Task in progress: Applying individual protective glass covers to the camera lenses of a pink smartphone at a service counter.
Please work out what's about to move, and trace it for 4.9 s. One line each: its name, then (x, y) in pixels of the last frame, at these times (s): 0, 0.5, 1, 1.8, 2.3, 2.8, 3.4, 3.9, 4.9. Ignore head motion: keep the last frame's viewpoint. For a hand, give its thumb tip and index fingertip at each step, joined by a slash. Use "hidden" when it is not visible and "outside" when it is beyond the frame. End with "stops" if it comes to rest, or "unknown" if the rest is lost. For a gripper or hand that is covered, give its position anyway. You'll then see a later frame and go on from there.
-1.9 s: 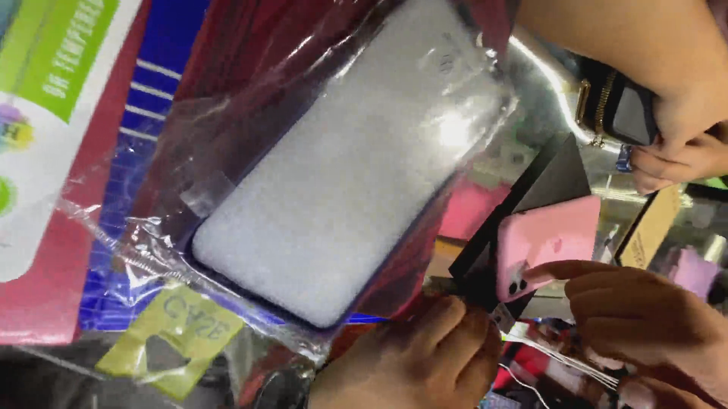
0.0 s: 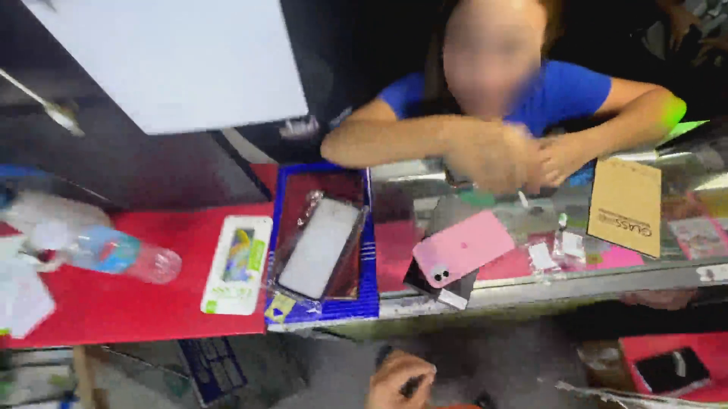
round camera lens protector: hidden hidden outside (507, 380) (435, 328) (429, 281) (437, 276) stops
left hand: (432, 369)/(432, 373) outside outside outside (433, 336)/(433, 334) (435, 283)/(427, 296) (439, 281)/(434, 280) (440, 285)/(435, 283) (439, 281)/(436, 275)

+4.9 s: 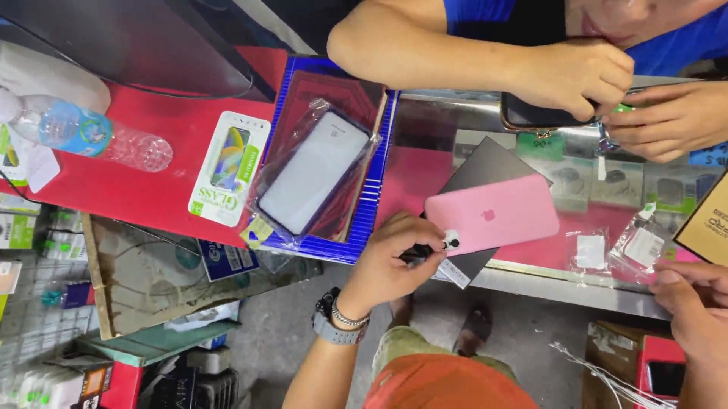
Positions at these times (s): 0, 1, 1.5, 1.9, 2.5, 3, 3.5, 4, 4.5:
small clear plastic bag with barcode label: (640, 248) (640, 248) (640, 248) (640, 248) (640, 248) (640, 248) (640, 248) (641, 253) (613, 326)
left hand: (443, 254)/(440, 249) (425, 244)/(450, 247) (432, 244)/(450, 247) (429, 243)/(451, 246) (425, 242)/(443, 234) (427, 243)/(441, 233) (427, 251)/(440, 239) (428, 248)/(441, 237) (514, 345)/(524, 324)
right hand: (668, 270)/(666, 264) (652, 274)/(651, 273) (652, 273)/(651, 274) (649, 273)/(650, 275) (649, 271)/(650, 275) (605, 280)/(607, 265) (579, 310)/(587, 279) (639, 277)/(635, 264) (656, 342)/(639, 330)

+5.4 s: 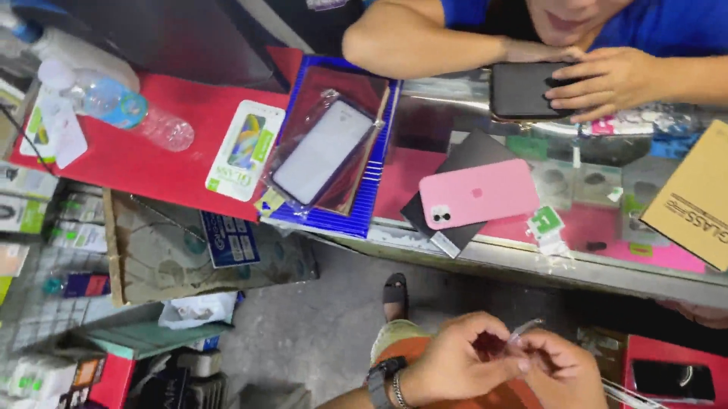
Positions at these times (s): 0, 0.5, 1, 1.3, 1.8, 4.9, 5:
small clear plastic bag with barcode label: (521, 335) (490, 316) (496, 335) (500, 328) (500, 304) hidden hidden
left hand: (526, 365)/(508, 344) (485, 330)/(471, 331) (478, 322)/(491, 320) (482, 311)/(461, 308) (469, 299)/(470, 293) unknown
right hand: (513, 359)/(511, 348) (509, 334)/(512, 337) (527, 337)/(522, 300) (521, 337)/(521, 333) (526, 318)/(529, 314) outside outside

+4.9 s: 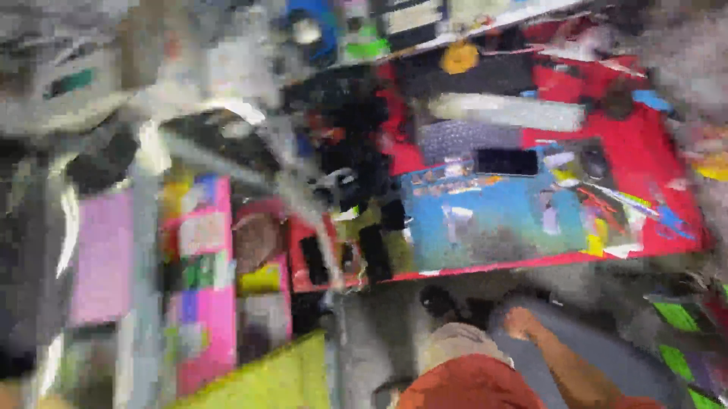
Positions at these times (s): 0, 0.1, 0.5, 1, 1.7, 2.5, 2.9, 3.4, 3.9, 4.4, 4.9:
right hand: (500, 320)/(506, 322) (471, 315)/(478, 319) (344, 376)/(347, 372) outside outside outside outside outside outside outside outside

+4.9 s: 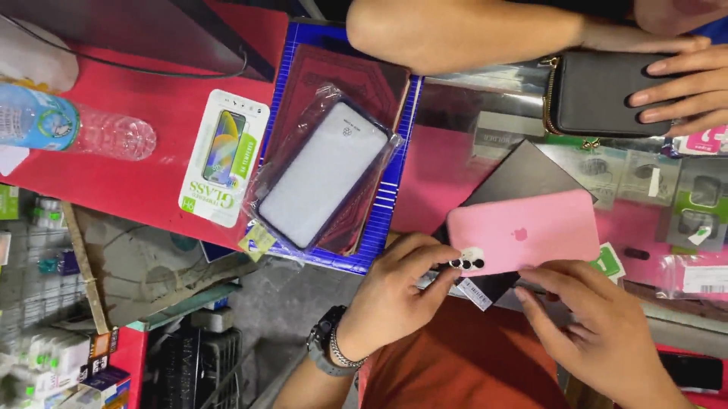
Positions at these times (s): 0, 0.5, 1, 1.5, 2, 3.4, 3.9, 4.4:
round camera lens protector: (466, 265) (481, 249) (496, 234) stops
round camera lens protector: (455, 262) (444, 261) (461, 245) (460, 235) (467, 233) stops
green and white wipe sachet: (609, 262) (609, 262) (609, 262) (609, 262) (609, 262) (577, 361) (575, 341) (614, 295)
left hand: (456, 271)/(457, 256) (446, 268)/(445, 255) (459, 252)/(466, 238) (457, 244)/(465, 230) (470, 293)/(469, 277) (557, 369)/(560, 363) (556, 339)/(553, 348) (498, 300)/(499, 316)
right hand: (523, 294)/(520, 274) (470, 273)/(467, 258) (519, 237)/(500, 230) outside (717, 306)/(708, 290) (563, 363)/(563, 358) (557, 341)/(573, 346) (613, 308)/(622, 284)

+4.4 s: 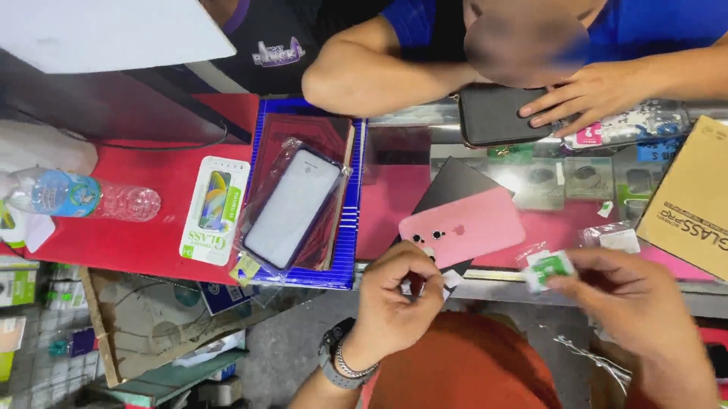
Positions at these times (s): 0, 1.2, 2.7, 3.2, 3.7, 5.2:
green and white wipe sachet: (549, 270) (552, 247) stops
left hand: (437, 279)/(435, 289) (413, 284)/(402, 237) (406, 284)/(400, 237) stops
right hand: (551, 281)/(554, 260) (440, 265)/(431, 263) stops

